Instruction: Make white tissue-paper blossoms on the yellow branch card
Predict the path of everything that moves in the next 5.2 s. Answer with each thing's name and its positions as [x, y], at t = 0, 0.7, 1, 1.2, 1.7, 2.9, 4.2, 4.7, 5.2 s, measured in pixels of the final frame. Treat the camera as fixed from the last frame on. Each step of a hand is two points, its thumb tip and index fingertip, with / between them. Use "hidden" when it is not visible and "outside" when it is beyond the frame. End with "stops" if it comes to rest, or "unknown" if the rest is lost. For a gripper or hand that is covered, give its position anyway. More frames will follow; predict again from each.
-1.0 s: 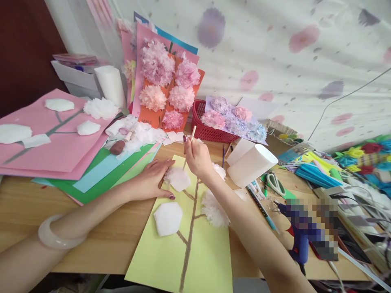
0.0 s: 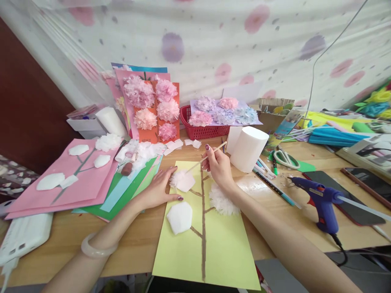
thin wooden stick: [206, 158] [210, 158] [209, 159] [210, 158] [210, 160] [216, 161] [208, 166] [207, 168] [206, 171]
small white tissue square: hidden hidden hidden hidden [147, 152] [184, 173] hidden hidden hidden
left hand: [181, 197]/[177, 168] [165, 168]/[169, 163] [159, 151]/[161, 151] [157, 150]/[158, 152] [157, 151]/[158, 152] [182, 177]/[184, 181] [179, 194]/[178, 161] stops
right hand: [207, 145]/[204, 158] [212, 147]/[207, 160] [211, 149]/[206, 161] [211, 149]/[206, 161] [212, 149]/[206, 161] [223, 146]/[214, 161] [206, 156]/[204, 170] [205, 161]/[203, 172] [200, 167]/[198, 175]

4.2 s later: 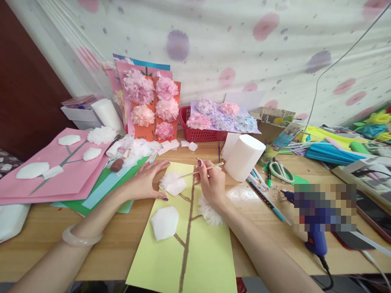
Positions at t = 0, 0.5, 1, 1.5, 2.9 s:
right hand: [199, 161]/[196, 174] [197, 166]/[194, 177] [191, 172]/[188, 180] [192, 173]/[190, 183] [203, 160]/[195, 173]

